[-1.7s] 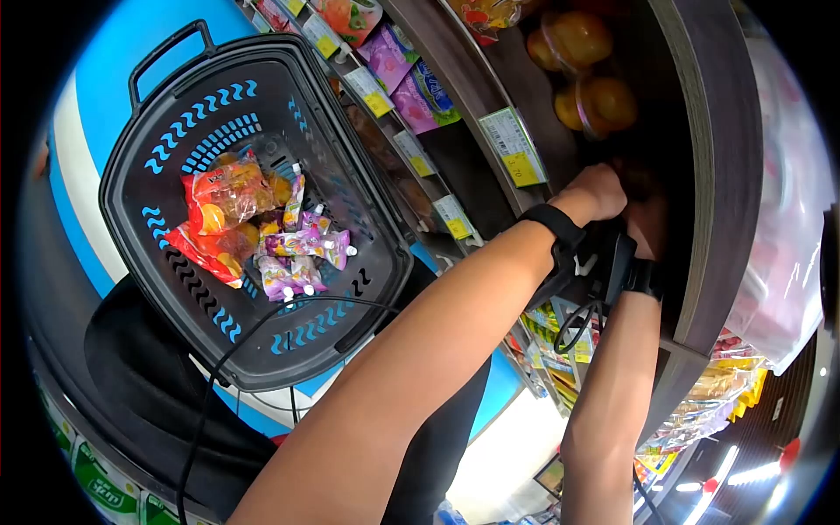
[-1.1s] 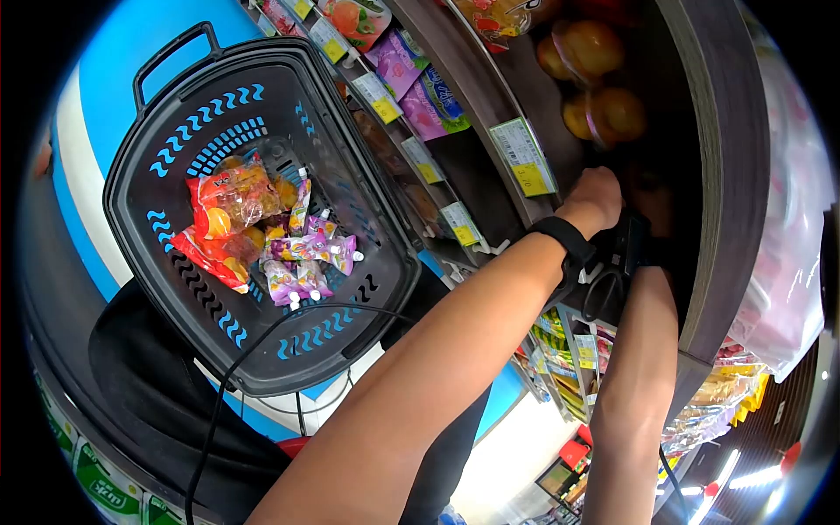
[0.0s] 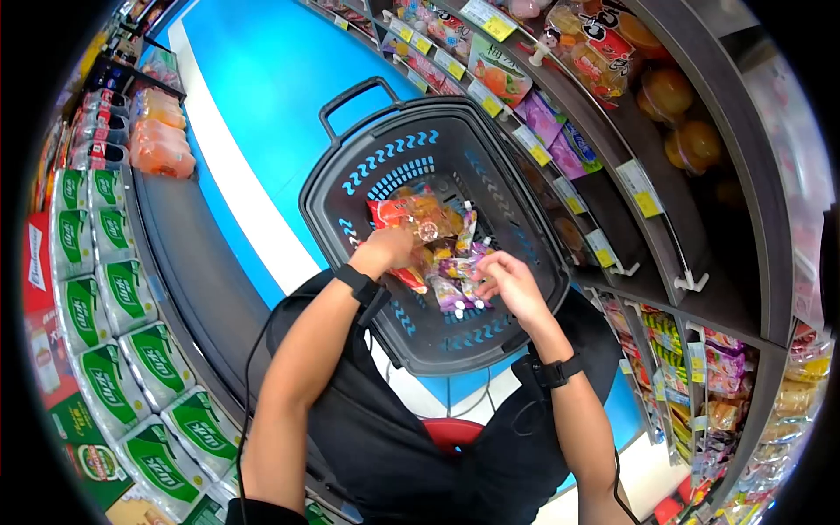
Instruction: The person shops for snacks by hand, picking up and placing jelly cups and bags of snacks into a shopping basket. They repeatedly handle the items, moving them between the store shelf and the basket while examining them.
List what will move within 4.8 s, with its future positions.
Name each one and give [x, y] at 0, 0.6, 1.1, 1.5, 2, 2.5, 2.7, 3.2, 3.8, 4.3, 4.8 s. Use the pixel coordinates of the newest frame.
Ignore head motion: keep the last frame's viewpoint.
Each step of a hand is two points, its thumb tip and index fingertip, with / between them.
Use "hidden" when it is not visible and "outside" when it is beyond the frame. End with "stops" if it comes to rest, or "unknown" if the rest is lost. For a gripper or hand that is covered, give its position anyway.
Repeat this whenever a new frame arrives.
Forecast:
red and clear bag of jellies: [413, 215] [414, 214] [464, 267] [451, 233] [443, 224] [436, 242] stops
left hand: [410, 257]/[408, 246] [399, 248]/[396, 250] [460, 301]/[453, 302] [463, 277]/[457, 274] [456, 259]/[460, 241] [464, 258]/[467, 246] [465, 256]/[467, 243] [466, 252]/[467, 243] [463, 245]/[464, 236] [469, 252]/[470, 245] [469, 252]/[471, 244]
right hand: [487, 266]/[479, 268] [482, 256]/[483, 253] [490, 252]/[492, 252] [470, 257]/[473, 258] [437, 213]/[443, 208] [427, 217]/[439, 211] [427, 214]/[431, 210] [438, 207]/[437, 203] [428, 191]/[436, 194] [427, 196]/[436, 200] [432, 202]/[441, 207]

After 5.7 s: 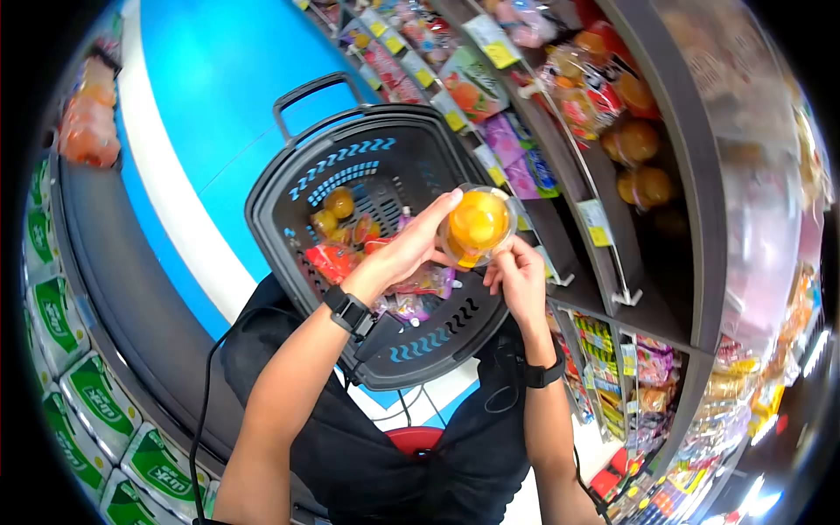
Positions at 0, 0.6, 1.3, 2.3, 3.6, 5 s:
pair of orange jelly cups: [478, 224] [487, 255] [499, 256] [628, 258] [661, 221] [660, 215]
left hand: [452, 190]/[476, 206] [491, 213]/[508, 239] [502, 291]/[505, 233] [515, 266]/[512, 249] [664, 253]/[641, 231] [481, 251]/[483, 254]
right hand: [496, 246]/[487, 255] [519, 252]/[510, 269] [532, 260]/[516, 273] [636, 283]/[629, 261] [655, 244]/[646, 232] [643, 228]/[633, 221]

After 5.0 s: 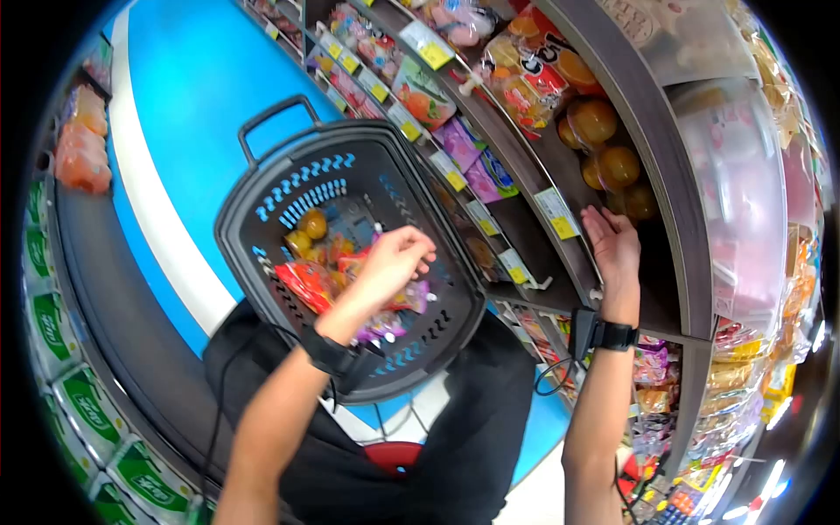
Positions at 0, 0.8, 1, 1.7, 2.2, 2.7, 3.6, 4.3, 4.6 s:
pair of orange jelly cups: [332, 249] [332, 249] [332, 249] [331, 246] [331, 244] [329, 248] [346, 224] [416, 228] [425, 246]
left hand: [431, 252]/[435, 256] [417, 269]/[415, 269] [422, 270]/[420, 271] [323, 195]/[317, 189] [308, 197]/[298, 191] [320, 200]/[311, 193] [331, 199]/[325, 193] [384, 193]/[413, 186] [395, 202]/[434, 213]
right hand: [612, 214]/[602, 209] [612, 188]/[598, 180] [612, 188]/[597, 179] [357, 247]/[358, 252] [324, 244]/[340, 239] [331, 245]/[339, 246] [339, 231]/[343, 235] [441, 259]/[431, 272] [444, 278]/[435, 291]

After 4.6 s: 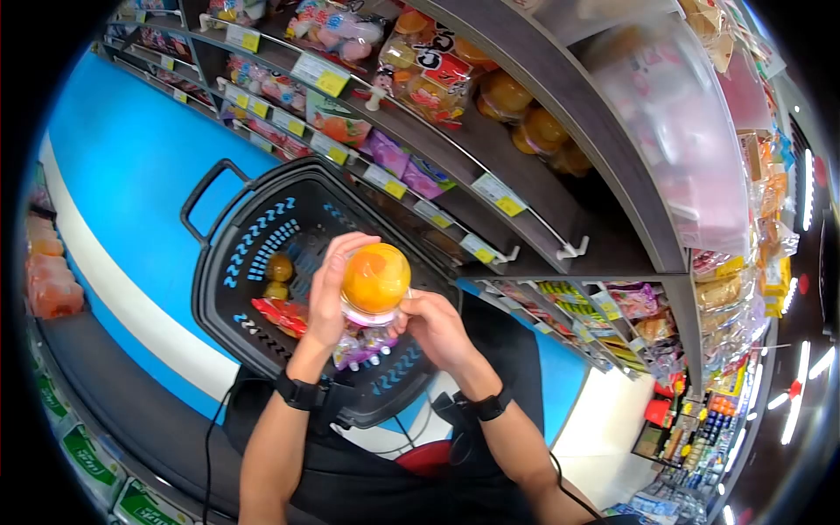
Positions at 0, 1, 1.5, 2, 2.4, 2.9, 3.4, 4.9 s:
pair of orange jelly cups: [375, 282] [588, 211] [587, 200] [588, 194] [590, 181] [592, 180] stops
left hand: [335, 254]/[376, 244] [419, 278]/[419, 290] [423, 287]/[417, 291] [422, 294]/[413, 295] [419, 296]/[409, 295] [411, 294]/[401, 293] [407, 295]/[395, 296] [403, 303]/[395, 297]
right hand: [405, 301]/[401, 315] [603, 228]/[597, 239] [595, 214]/[592, 217] [591, 211]/[582, 204] [594, 197]/[585, 186] [593, 188]/[580, 181] [574, 164]/[564, 163] [544, 150]/[530, 147]

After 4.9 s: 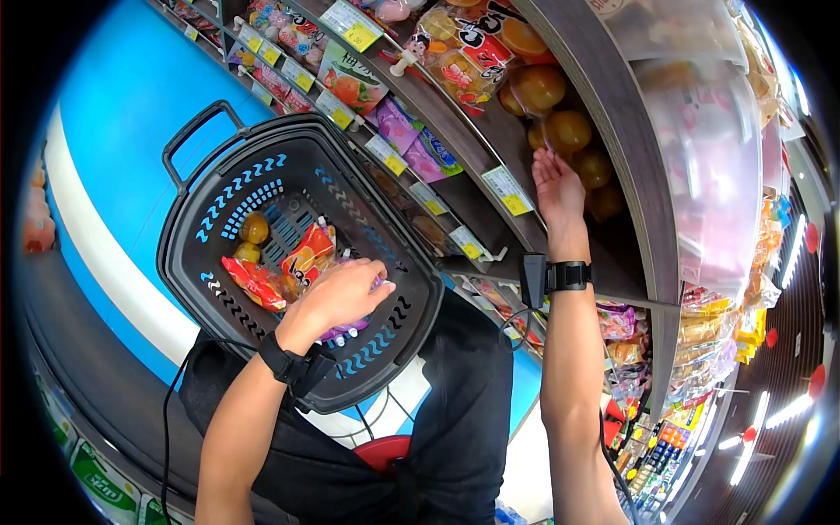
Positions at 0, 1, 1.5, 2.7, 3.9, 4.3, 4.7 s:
right hand: [559, 156]/[546, 150] [580, 193]/[571, 194] [594, 216]/[590, 206] [594, 215]/[589, 208] [350, 247]/[346, 240] [273, 256]/[271, 252] [246, 250]/[233, 244]

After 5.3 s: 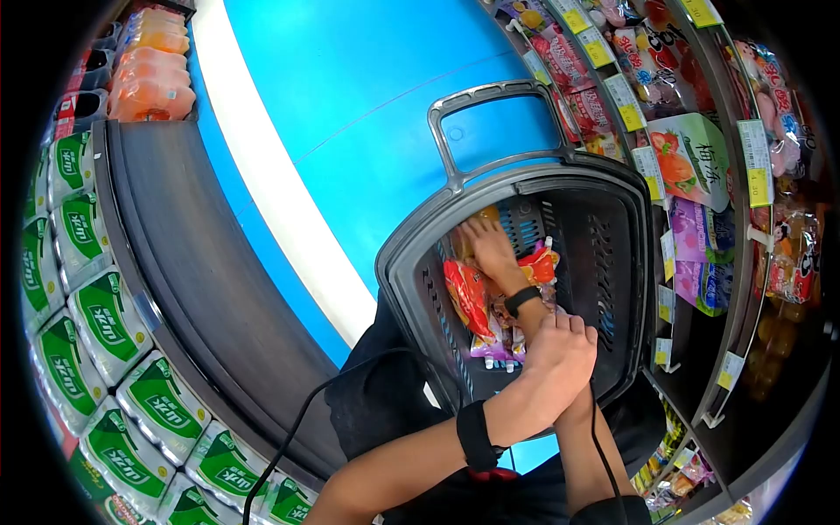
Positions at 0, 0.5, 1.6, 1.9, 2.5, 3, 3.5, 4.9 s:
orange jelly cup: [462, 241] [473, 231] [485, 233] [506, 242] [634, 458] [645, 419] [635, 409] [639, 398]
orange jelly cup: [486, 217] [497, 212] [506, 221] [509, 223] [634, 407] [632, 390] [625, 394] [632, 394]
left hand: [573, 352]/[576, 333] [567, 353]/[576, 327] [570, 350]/[575, 330] [586, 335]/[584, 321] [648, 408]/[640, 391] [645, 406]/[656, 365] [640, 410]/[646, 374] [652, 400]/[655, 390]
right hand: [468, 252]/[466, 226] [470, 249]/[484, 206] [474, 245]/[496, 219] [499, 253]/[517, 234] [619, 501]/[655, 416] [630, 453]/[666, 412] [623, 431]/[663, 411] [669, 408]/[654, 419]

